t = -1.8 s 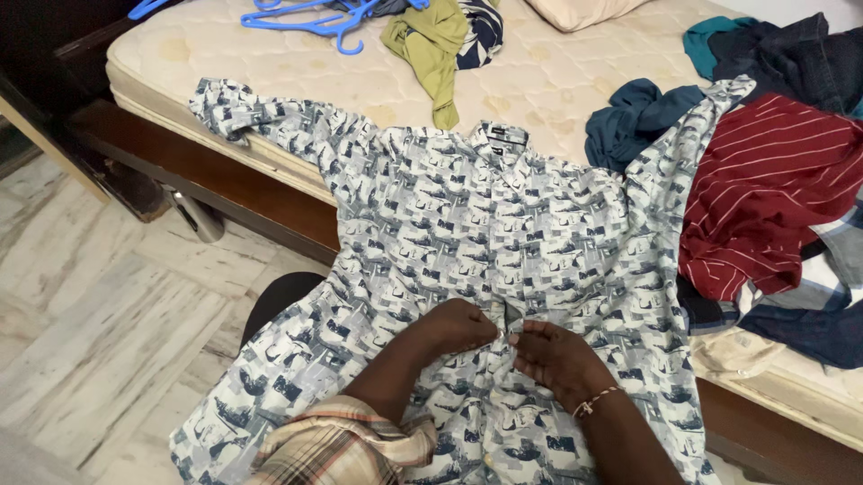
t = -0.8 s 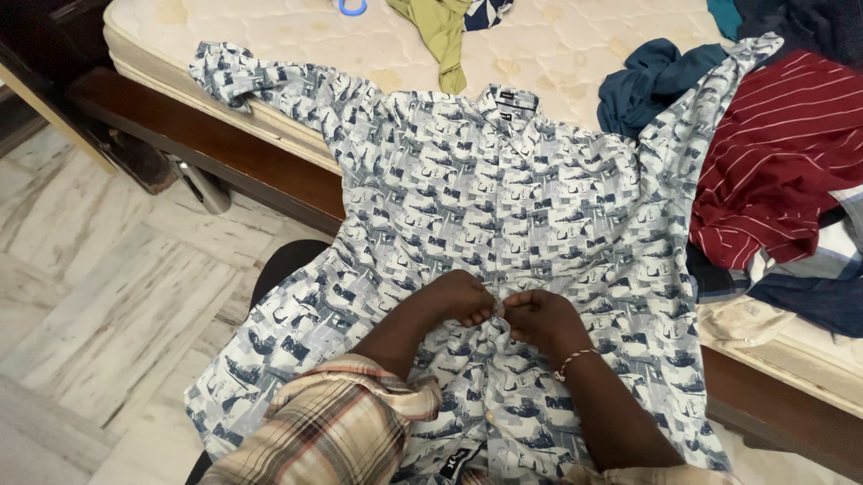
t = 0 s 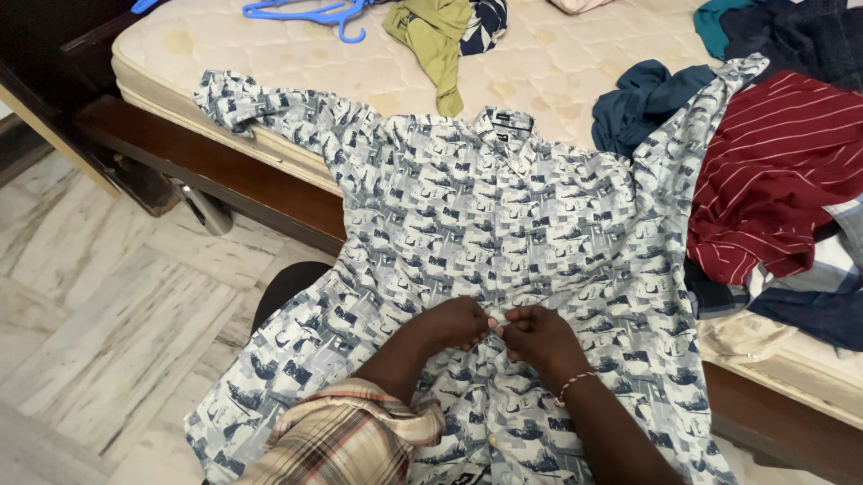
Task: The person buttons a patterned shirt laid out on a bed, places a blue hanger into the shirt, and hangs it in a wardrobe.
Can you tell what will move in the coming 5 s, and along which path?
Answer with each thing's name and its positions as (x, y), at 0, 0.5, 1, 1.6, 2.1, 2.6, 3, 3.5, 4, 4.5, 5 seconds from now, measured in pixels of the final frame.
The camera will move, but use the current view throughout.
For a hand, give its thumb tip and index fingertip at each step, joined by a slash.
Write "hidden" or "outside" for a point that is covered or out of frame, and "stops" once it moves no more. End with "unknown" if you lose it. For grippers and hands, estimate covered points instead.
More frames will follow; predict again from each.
left hand: (495, 324)/(482, 339) (497, 327)/(483, 331) (482, 316)/(479, 315) (486, 329)/(483, 314) (498, 355)/(490, 327) (482, 337)/(480, 331) (481, 334)/(481, 336) (485, 303)/(482, 300) (490, 303)/(481, 300) (486, 295)/(486, 293) (490, 288)/(486, 293)
right hand: (501, 330)/(506, 321) (502, 326)/(507, 331) (500, 339)/(501, 336) (500, 344)/(500, 342) (502, 290)/(512, 297) (485, 319)/(518, 309) (499, 314)/(512, 310) (503, 301)/(511, 301) (495, 300)/(507, 299) (501, 294)/(500, 304) (494, 298)/(498, 301)

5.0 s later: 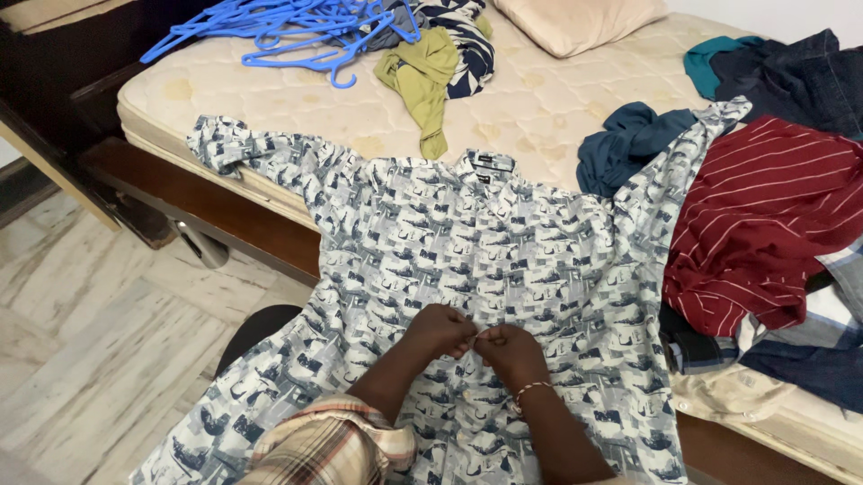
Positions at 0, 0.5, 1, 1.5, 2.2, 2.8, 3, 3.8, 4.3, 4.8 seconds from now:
left hand: (474, 330)/(470, 334) (470, 331)/(451, 315) (463, 328)/(451, 318) (342, 286)/(329, 272) (326, 234)/(319, 219) (474, 306)/(468, 289) (474, 309)/(486, 292) (472, 301)/(475, 291) (465, 306)/(480, 298) (477, 295)/(474, 293)
right hand: (476, 341)/(481, 344) (478, 336)/(479, 341) (487, 335)/(483, 335) (485, 338)/(486, 339) (477, 353)/(483, 359) (471, 357)/(477, 363) (483, 319)/(483, 330) (489, 306)/(496, 299) (483, 299)/(494, 298) (490, 299)/(496, 298)

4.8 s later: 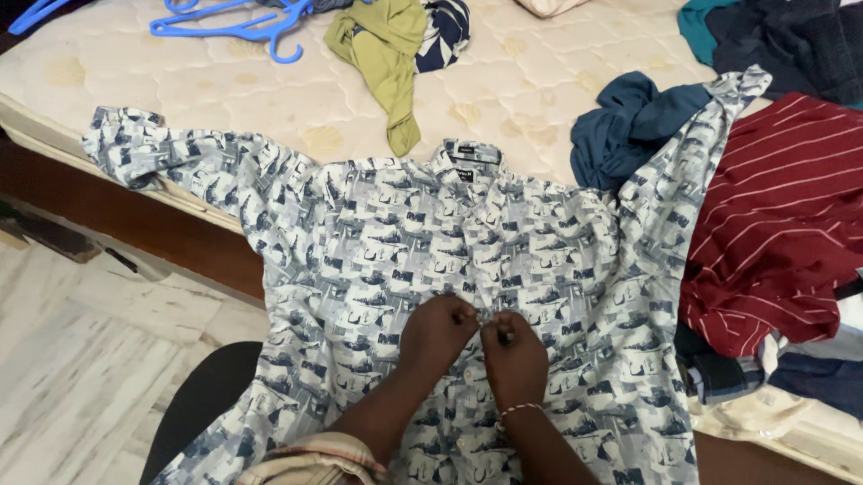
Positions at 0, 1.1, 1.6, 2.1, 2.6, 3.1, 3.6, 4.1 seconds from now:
blue and white patterned shirt: (475, 334) (468, 337) (468, 342) (468, 346) (467, 310) (461, 305) stops
left hand: (473, 321)/(469, 317) (474, 316)/(467, 321) (466, 312)/(460, 328) (318, 270)/(312, 270) (252, 267)/(244, 280) (316, 277)/(301, 248) (383, 289)/(380, 258) (377, 202)/(367, 206)
right hand: (489, 325)/(496, 321) (473, 328)/(475, 328) (477, 324)/(472, 332) (496, 325)/(489, 328) (489, 344)/(485, 346) (465, 331)/(460, 331) (439, 195)/(440, 168) (427, 219)/(437, 191)

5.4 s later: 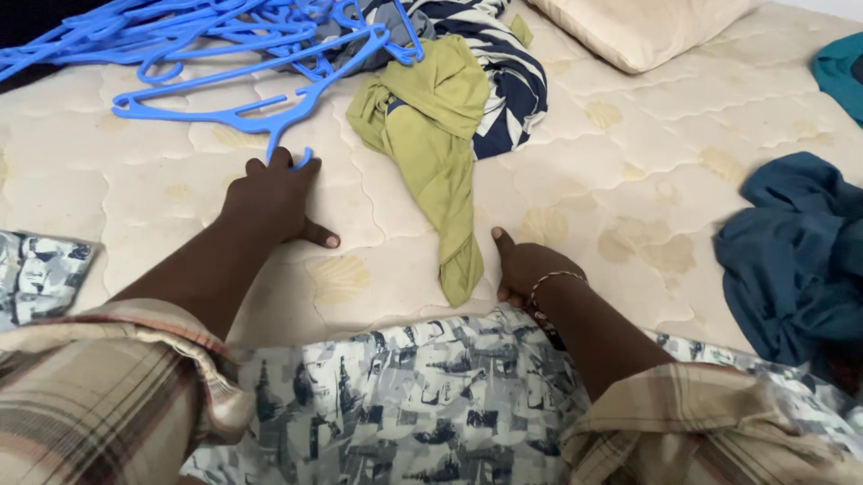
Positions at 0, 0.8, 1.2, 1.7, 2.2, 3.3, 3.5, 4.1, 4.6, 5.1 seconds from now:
blue and white patterned shirt: (438, 411) (438, 411) (438, 411) (438, 411) (438, 411) (438, 411) (438, 411) outside outside outside
blue plastic hanger: (263, 97) (236, 165) (309, 299) outside outside (404, 336) (398, 327) (377, 366) (364, 367) (462, 412)
left hand: (333, 252)/(314, 160) (225, 218)/(248, 203) (24, 125)/(16, 98) outside outside outside/(256, 462) outside/(221, 458) outside outside/(115, 482) outside/(299, 480)
right hand: (495, 229)/(507, 297) (490, 351)/(512, 310) (574, 467)/(584, 403) outside outside outside outside (536, 458)/(615, 417) (663, 447)/(651, 461) (655, 458)/(641, 454)

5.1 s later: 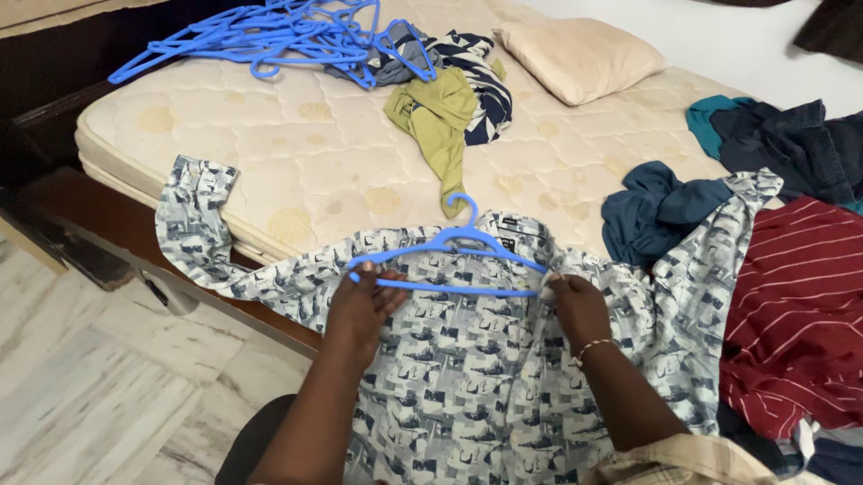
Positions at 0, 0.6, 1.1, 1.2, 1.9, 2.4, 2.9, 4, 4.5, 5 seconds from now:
blue and white patterned shirt: (512, 377) (511, 376) (502, 365) (501, 364) (508, 360) (511, 351) stops
blue plastic hanger: (458, 263) (500, 268) (510, 254) (511, 249) (519, 253) (517, 253) (520, 258) (529, 264) stops
left hand: (365, 264)/(380, 269) (428, 286)/(434, 291) (443, 309)/(435, 304) (443, 314)/(431, 307) (441, 327)/(427, 314) (449, 299)/(452, 288) (504, 322)/(502, 312) (525, 305)/(532, 280) (514, 301)/(510, 286) (465, 289)/(452, 285)
right hand: (554, 277)/(550, 286) (472, 317)/(461, 290) (485, 283)/(471, 273) (485, 278)/(473, 270) (507, 284)/(496, 276) (508, 293)/(499, 281) (508, 292)/(506, 284) (529, 308)/(530, 294) (532, 308)/(530, 293) (529, 312)/(520, 296)

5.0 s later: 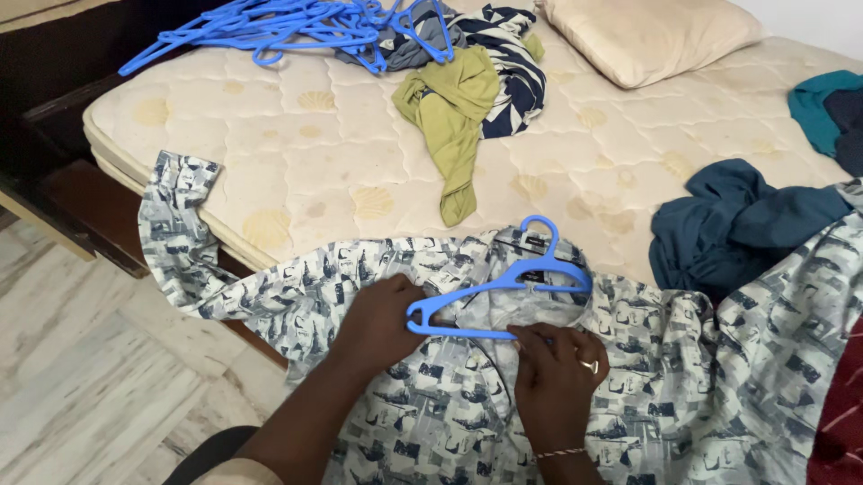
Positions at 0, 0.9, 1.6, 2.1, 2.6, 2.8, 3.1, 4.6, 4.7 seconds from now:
blue and white patterned shirt: (506, 404) (503, 414) (508, 396) (502, 364) (500, 366) (499, 372) (497, 387) (481, 442) (478, 442)
blue plastic hanger: (533, 292) (541, 286) (542, 274) (533, 259) (527, 245) (522, 247) (525, 253) stops
left hand: (441, 319)/(429, 311) (419, 305)/(403, 312) (506, 351)/(490, 342) (488, 336)/(477, 328) (478, 340)/(482, 296) (475, 348)/(480, 299) (474, 356)/(479, 306) (225, 393)/(218, 397) (195, 407)/(190, 414)
right hand: (524, 351)/(513, 331) (531, 346)/(516, 324) (533, 332)/(521, 311) (505, 319)/(495, 277) (503, 280)/(491, 265) (525, 302)/(513, 279) (532, 368)/(540, 361) outside outside

